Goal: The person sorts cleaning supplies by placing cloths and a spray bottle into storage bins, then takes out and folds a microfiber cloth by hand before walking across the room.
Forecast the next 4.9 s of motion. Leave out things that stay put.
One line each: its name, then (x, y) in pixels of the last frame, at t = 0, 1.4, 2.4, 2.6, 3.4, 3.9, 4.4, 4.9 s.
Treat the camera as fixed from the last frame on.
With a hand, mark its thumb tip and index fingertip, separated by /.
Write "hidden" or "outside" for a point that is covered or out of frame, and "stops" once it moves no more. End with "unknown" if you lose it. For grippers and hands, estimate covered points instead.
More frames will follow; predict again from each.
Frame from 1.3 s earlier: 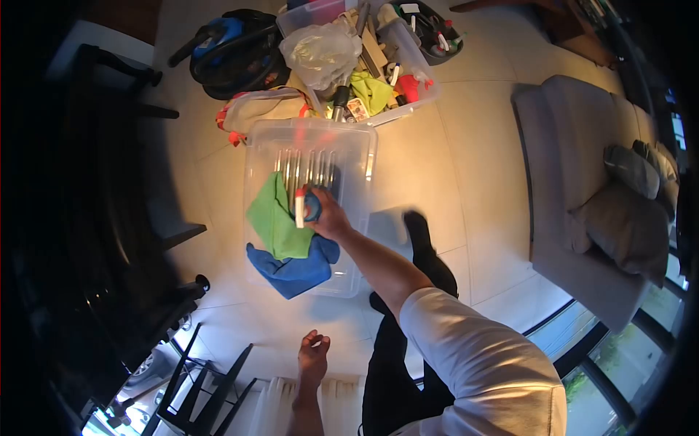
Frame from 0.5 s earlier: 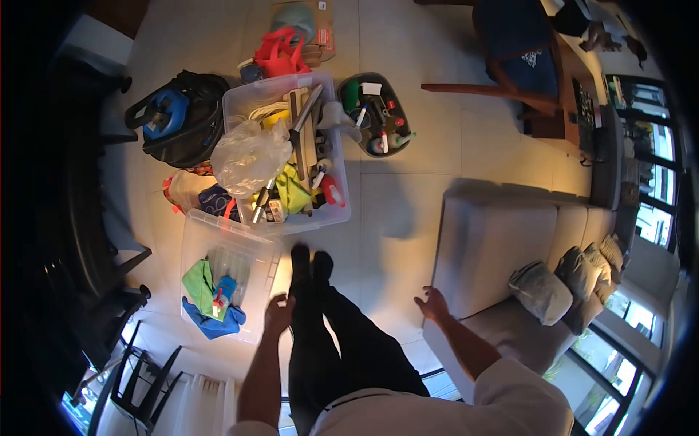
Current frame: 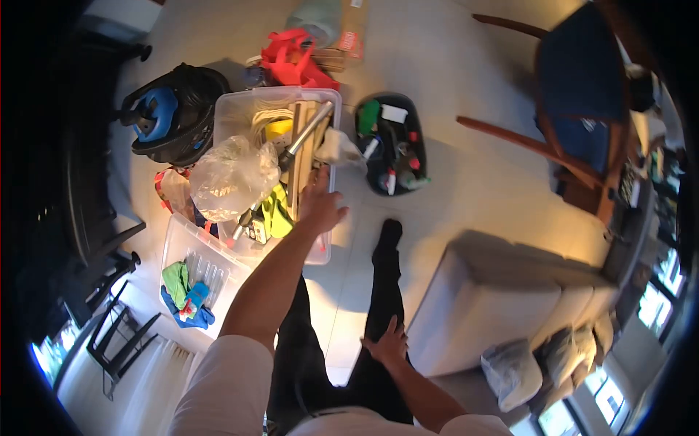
translucent plastic bag: (233, 178) (288, 233) (286, 244) (284, 226) (330, 236) (463, 53) (364, 57) (369, 83)
left hand: (346, 210)/(339, 198) (322, 293)/(324, 282) (323, 290)/(301, 273) (296, 243)/(283, 225) (347, 282)/(327, 263) (329, 302)/(326, 304) (326, 313)/(324, 314) (309, 248)/(302, 245)
right hand: (364, 341)/(399, 318) (382, 317)/(404, 289) (377, 319)/(398, 294) (376, 319)/(399, 293) (378, 257)/(387, 235) (487, 56)/(490, 58) (380, 72)/(396, 59) (361, 290)/(367, 265)

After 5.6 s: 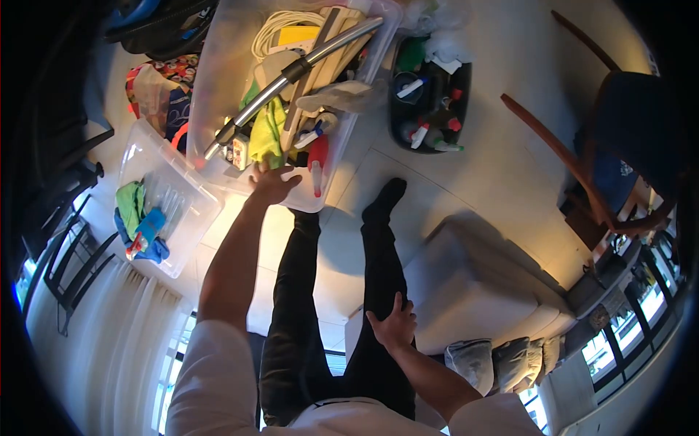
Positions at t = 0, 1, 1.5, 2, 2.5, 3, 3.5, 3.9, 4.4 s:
lime yellow-green cloth: (266, 133) (263, 191) (282, 178) (281, 172) (164, 161) (262, 174) (266, 176) (277, 178) (277, 175)
teal-green cloth: (251, 94) (251, 94) (251, 94) (251, 94) (251, 94) (251, 94) (251, 94) (251, 94) (264, 107)
gray-beige cloth: (276, 65) (276, 65) (276, 65) (276, 65) (276, 65) (276, 65) (279, 77) (281, 86) (277, 19)
left hand: (300, 180)/(288, 169) (284, 235)/(276, 227) (317, 229)/(308, 220) (300, 210)/(295, 208) (181, 194)/(170, 186) (278, 223)/(280, 223) (256, 210)/(254, 209) (265, 192)/(258, 201) (265, 191)/(254, 202)
right hand: (372, 315)/(402, 294) (385, 302)/(413, 278) (391, 300)/(417, 279) (391, 297)/(416, 277) (378, 299)/(403, 281) (366, 286)/(395, 273) (225, 88)/(217, 83) (274, 73)/(263, 80) (254, 91)/(248, 89)

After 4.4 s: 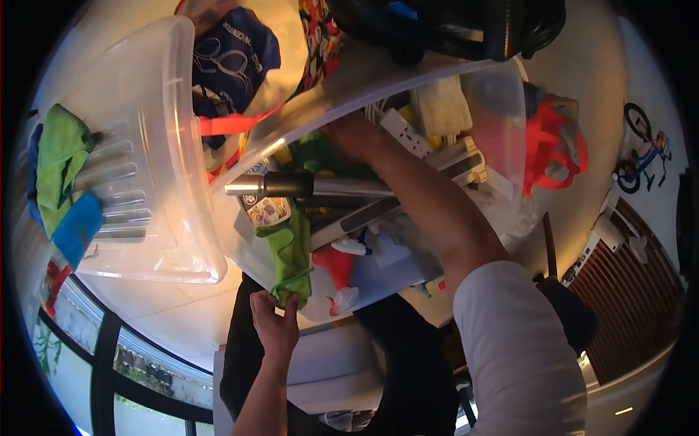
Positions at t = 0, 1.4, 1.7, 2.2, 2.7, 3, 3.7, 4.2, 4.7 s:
lime yellow-green cloth: (288, 255) (285, 268) (337, 268) (459, 101) stops
teal-green cloth: (319, 153) (445, 150) stops
colorful patterned tote bag: (260, 68) (260, 68) (260, 68) (260, 68) (260, 68) (260, 68) (260, 68) (254, 27) (251, 35)
navy printed fabric bag: (233, 63) (233, 63) (233, 63) (233, 63) (233, 63) (233, 63) (233, 63) (246, 58) (246, 62)
left hand: (294, 296)/(273, 301) (297, 319)/(285, 323) (426, 308)/(417, 286) (355, 240)/(348, 231) (337, 294)/(337, 272) (334, 293)/(335, 277) (334, 296)/(319, 295) (255, 54)/(217, 11) (248, 38)/(224, 34)
right hand: (331, 131)/(327, 120) (466, 223)/(483, 211) (367, 302)/(378, 291) (396, 303)/(401, 300) (405, 290)/(405, 285) (394, 282)/(383, 271) (404, 282)/(386, 275) (403, 283)/(376, 278) (404, 281)/(377, 278)

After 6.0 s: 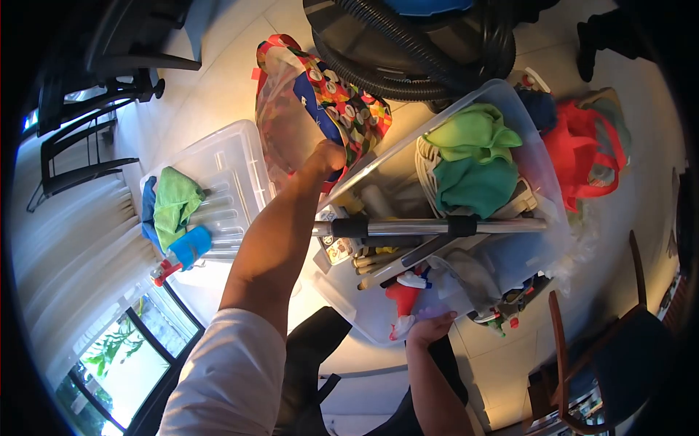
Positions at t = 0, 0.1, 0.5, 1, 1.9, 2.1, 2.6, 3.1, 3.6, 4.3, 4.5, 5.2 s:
colorful patterned tote bag: (317, 112) (317, 111) (319, 110) (305, 123) stops
left hand: (344, 160)/(341, 157) (338, 155)/(333, 155) (344, 187)/(323, 162) (369, 343)/(371, 302) (366, 341)/(365, 309) (364, 342)/(366, 311) (363, 339)/(365, 312) (369, 344)/(366, 313) (365, 342)/(364, 314) stops

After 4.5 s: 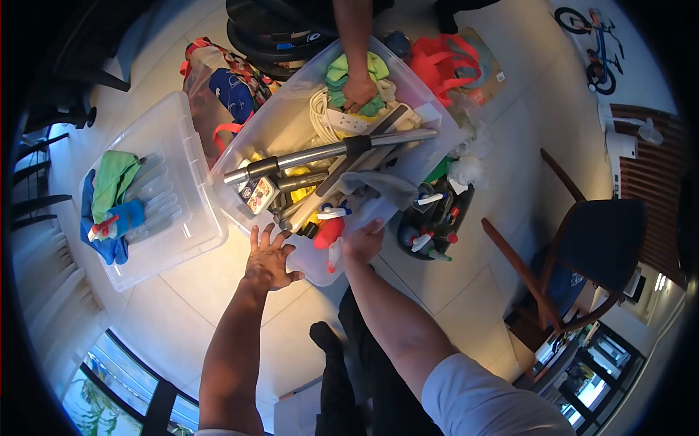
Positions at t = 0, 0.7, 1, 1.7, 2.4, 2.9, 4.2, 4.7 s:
left hand: (303, 277)/(293, 248) (301, 276)/(292, 249) (298, 274)/(289, 249) (298, 276)/(291, 249) (304, 273)/(295, 247) (304, 274)/(298, 248) (232, 434)/(212, 407) outside/(160, 415)
right hand: (381, 217)/(377, 225) (381, 217)/(377, 224) (380, 217)/(376, 227) (366, 231)/(380, 223) (383, 217)/(373, 225) (382, 220)/(372, 228) (350, 430)/(344, 428) outside

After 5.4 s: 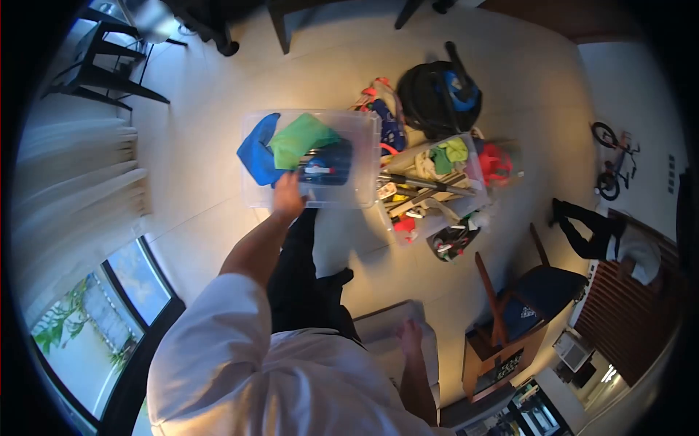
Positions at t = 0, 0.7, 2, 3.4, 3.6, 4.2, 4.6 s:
blue spray bottle with red and white trigger: (317, 170) (339, 215) (347, 254) (337, 176) (340, 176) (346, 163) (361, 161)
light green microfiber cloth: (299, 140) (299, 140) (324, 269) (307, 144) stops
blue microfiber cloth: (259, 152) (259, 152) (315, 249) (272, 157) stops
left hand: (303, 199)/(296, 175) (337, 213)/(327, 212) (303, 289)/(299, 279) (246, 263)/(241, 254) (268, 258)/(264, 246) (303, 242)/(296, 234) (356, 251)/(347, 244)
right hand: (407, 318)/(404, 318) (335, 215)/(347, 189) (335, 297)/(330, 241) (324, 176)/(349, 167) (325, 178)/(352, 169) (330, 169)/(354, 157) (373, 233)/(379, 224)

